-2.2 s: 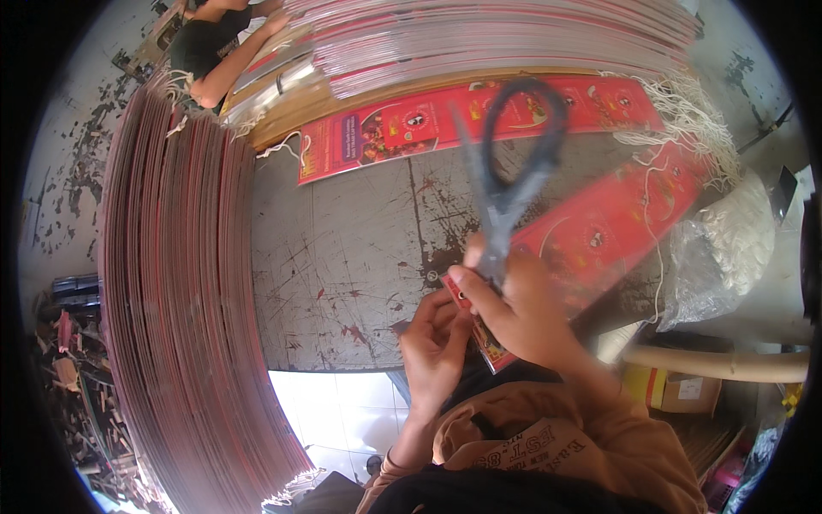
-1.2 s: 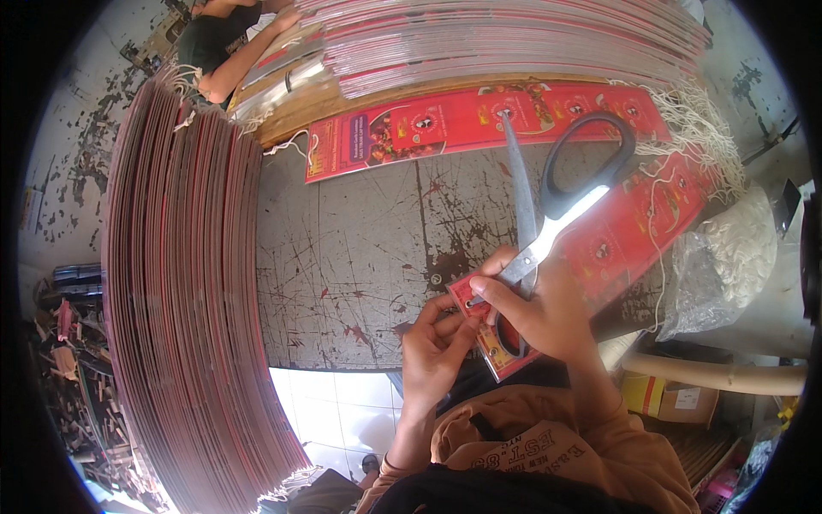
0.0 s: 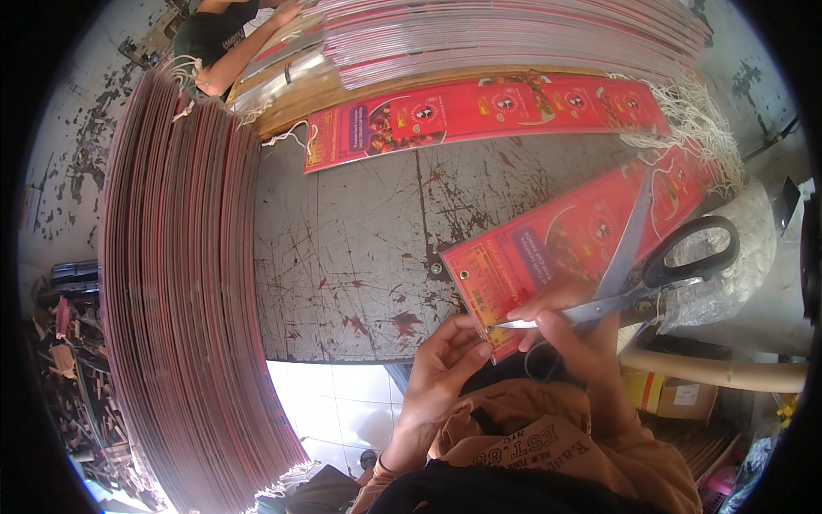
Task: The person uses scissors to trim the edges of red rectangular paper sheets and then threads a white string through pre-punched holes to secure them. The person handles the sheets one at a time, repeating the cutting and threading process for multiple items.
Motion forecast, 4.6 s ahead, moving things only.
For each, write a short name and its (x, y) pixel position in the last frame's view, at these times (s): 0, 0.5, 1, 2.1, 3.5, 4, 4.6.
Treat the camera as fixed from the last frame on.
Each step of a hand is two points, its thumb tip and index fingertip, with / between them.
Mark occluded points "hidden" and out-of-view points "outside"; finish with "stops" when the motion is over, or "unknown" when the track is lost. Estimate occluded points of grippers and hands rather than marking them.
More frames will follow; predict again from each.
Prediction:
black-handled scissors: (604, 307) (589, 309) (552, 303) (573, 326) (630, 310) (625, 296) (624, 304)
left hand: (487, 348)/(487, 318) (481, 343)/(480, 324) (477, 333)/(479, 323) (477, 339)/(475, 334) (483, 355)/(479, 330) stops
right hand: (540, 314)/(529, 313) (522, 316)/(516, 316) (501, 320)/(506, 313) (511, 330)/(505, 328) (600, 315)/(587, 321) (592, 303)/(577, 312) (589, 316)/(577, 316)

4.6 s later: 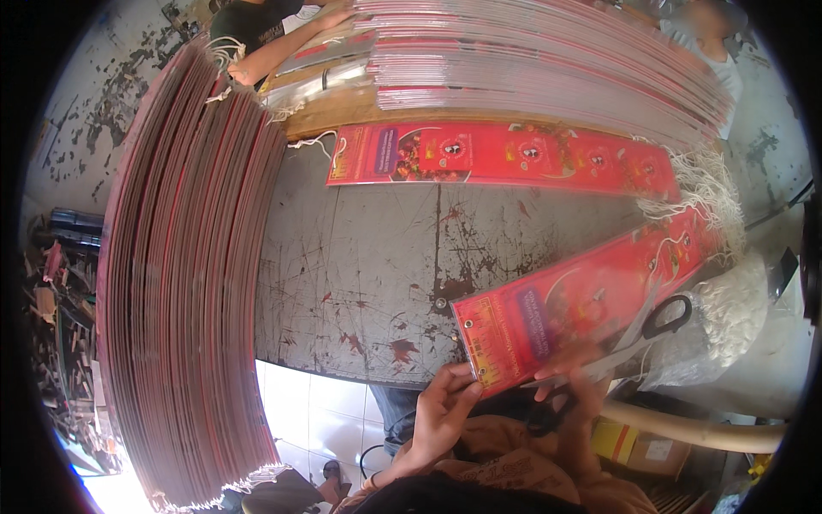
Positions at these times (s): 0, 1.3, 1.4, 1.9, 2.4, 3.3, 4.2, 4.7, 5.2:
black-handled scissors: (611, 361) (413, 336) (390, 341) (335, 332) (317, 313) (324, 302) stops
white string: (650, 290) (650, 290) (650, 290) (650, 290) (650, 290) (650, 290) (656, 312) (657, 320) (616, 375)
left hand: (474, 388)/(475, 368) (483, 388)/(472, 367) (485, 382)/(474, 361) (484, 385)/(474, 362) (483, 388)/(478, 368) (472, 390)/(471, 365) (481, 398)/(483, 380) (483, 399)/(483, 377) (491, 414)/(481, 369)
right hand: (577, 368)/(566, 366) (395, 358)/(372, 354) (359, 372)/(350, 361) (337, 407)/(338, 352) (362, 391)/(341, 342) (610, 392)/(612, 379) (633, 386)/(634, 387) (624, 394)/(620, 389) (541, 420)/(527, 406)

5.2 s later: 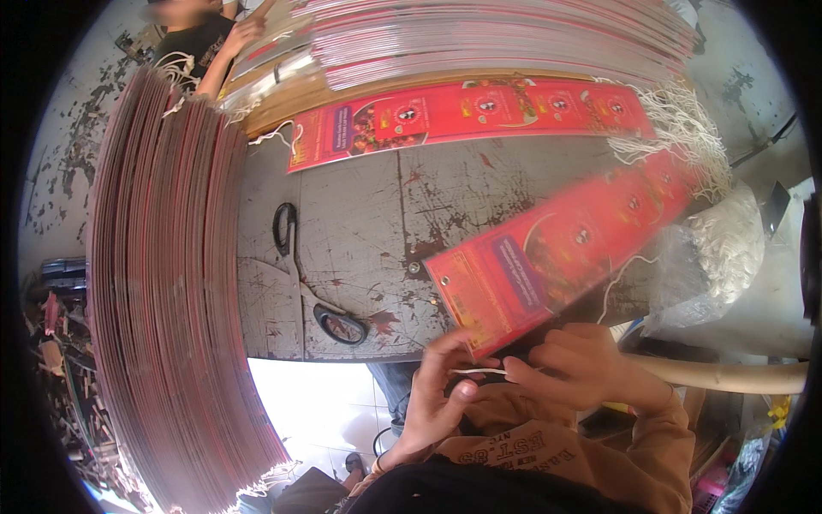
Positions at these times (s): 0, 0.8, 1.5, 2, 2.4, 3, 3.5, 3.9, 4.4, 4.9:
long red printed sheet: (574, 242) (571, 244) (573, 245) (576, 251) (573, 251) (579, 257) (572, 256) (572, 259) (577, 270) (599, 221)
white string: (604, 315) (609, 372) (664, 320) (609, 291) (607, 290) (605, 288) (604, 287) (609, 282) (595, 259) (456, 270)
left hand: (482, 376)/(465, 331) (479, 372)/(488, 369) (459, 359)/(444, 319) (472, 362)/(478, 350) (477, 365)/(479, 340) (481, 365)/(458, 317) (482, 367)/(460, 319) (470, 353)/(466, 320) (448, 341)/(447, 329) (298, 365)/(304, 354)
right hand: (537, 377)/(518, 363) (764, 344)/(745, 339) (780, 267)/(774, 259) (528, 358)/(517, 333) (516, 356)/(502, 335) (501, 330)/(486, 304) (497, 332)/(479, 310) (492, 344)/(483, 320) (498, 396)/(473, 341) (540, 322)/(527, 282)

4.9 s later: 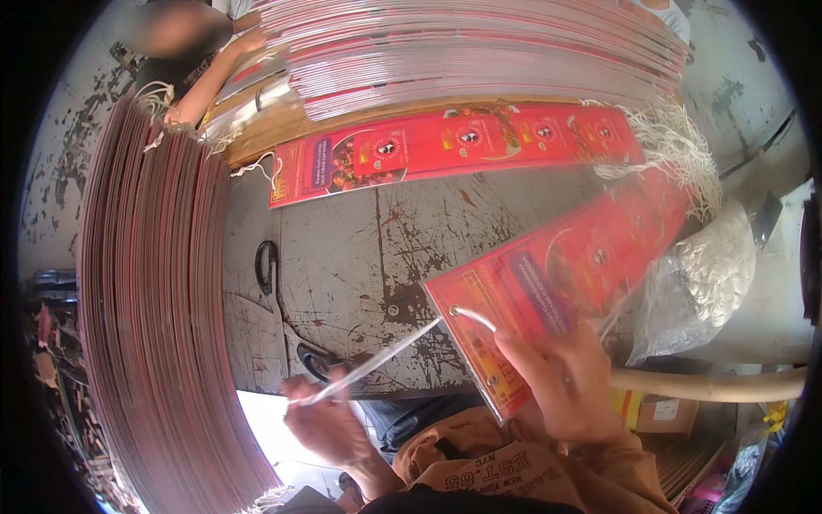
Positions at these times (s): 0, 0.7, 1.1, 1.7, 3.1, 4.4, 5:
long red printed sheet: (581, 267) (558, 269) (555, 279) (549, 279) (545, 290) (560, 276) (560, 278)
white string: (430, 325) (458, 340) (505, 318) (465, 331) (487, 335) (478, 322) (475, 322)
left hand: (285, 403)/(289, 393) (463, 391)/(454, 374) (474, 402)/(459, 385) (471, 408)/(461, 384) (493, 419)/(472, 391) (454, 397)/(453, 382) (440, 400)/(435, 390)
right hand: (518, 367)/(503, 335) (504, 411)/(523, 404) (677, 257)/(672, 315) (513, 381)/(525, 350) (513, 409)/(498, 393) (490, 411)/(473, 384) (477, 419)/(456, 388)

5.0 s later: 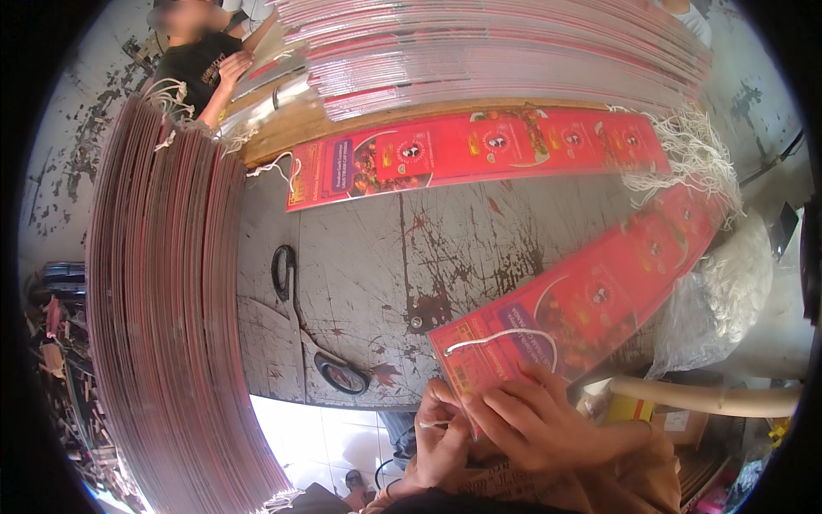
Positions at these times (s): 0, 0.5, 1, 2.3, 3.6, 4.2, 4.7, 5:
long red printed sheet: (591, 298) (583, 299) (588, 287) (571, 298) stops
white string: (498, 335) (483, 338) (452, 354) (436, 345) (430, 353) (432, 366) stops
left hand: (460, 414)/(454, 403) (434, 413)/(434, 407) (386, 441)/(377, 428) (383, 475)/(441, 396) (425, 417)/(437, 399) (431, 397)/(435, 394) (425, 389)/(424, 381) (428, 387)/(399, 364)
right hand: (496, 433)/(477, 403) (475, 418)/(466, 397) (508, 406)/(494, 380) (451, 433)/(450, 427) (419, 416)/(417, 405) (435, 387)/(442, 376) (432, 394)/(432, 378) (442, 391)/(437, 377)

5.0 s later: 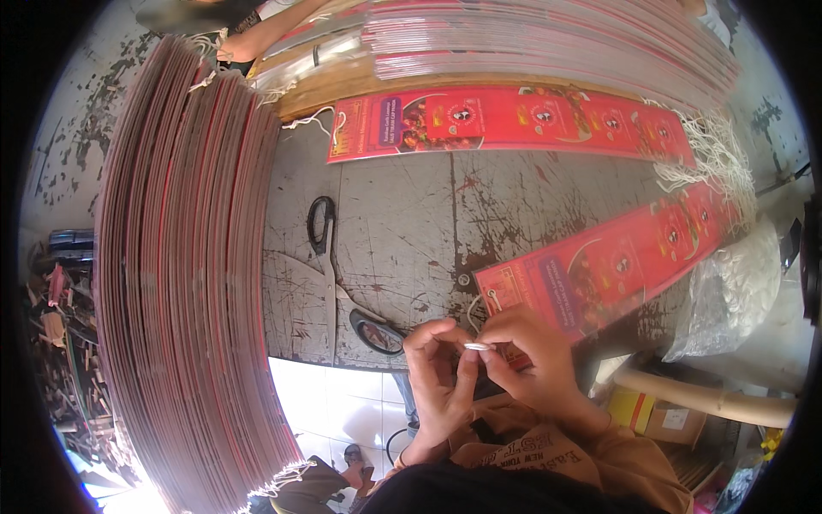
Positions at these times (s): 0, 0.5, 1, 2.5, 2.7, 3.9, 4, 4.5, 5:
long red printed sheet: (615, 266) (615, 266) (615, 266) (557, 304) (558, 304) (525, 107) (538, 119) (522, 122) (540, 121)
white string: (473, 325) (469, 323) (470, 330) hidden hidden (290, 211) (300, 177) (305, 162) (305, 162)
left hand: (470, 350)/(446, 323) (492, 360)/(478, 346) (450, 354)/(439, 347) (322, 362)/(318, 334) (351, 346)/(348, 317) (583, 306)/(584, 261) (586, 309)/(588, 265) (588, 313)/(593, 271) (596, 335)/(611, 310)
right hand: (486, 354)/(484, 337) (493, 355)/(494, 338) (489, 360)/(482, 332) (555, 344)/(547, 317) (548, 355)/(537, 329) (526, 147)/(526, 102) (515, 167)/(515, 120) (516, 147)/(519, 110) outside

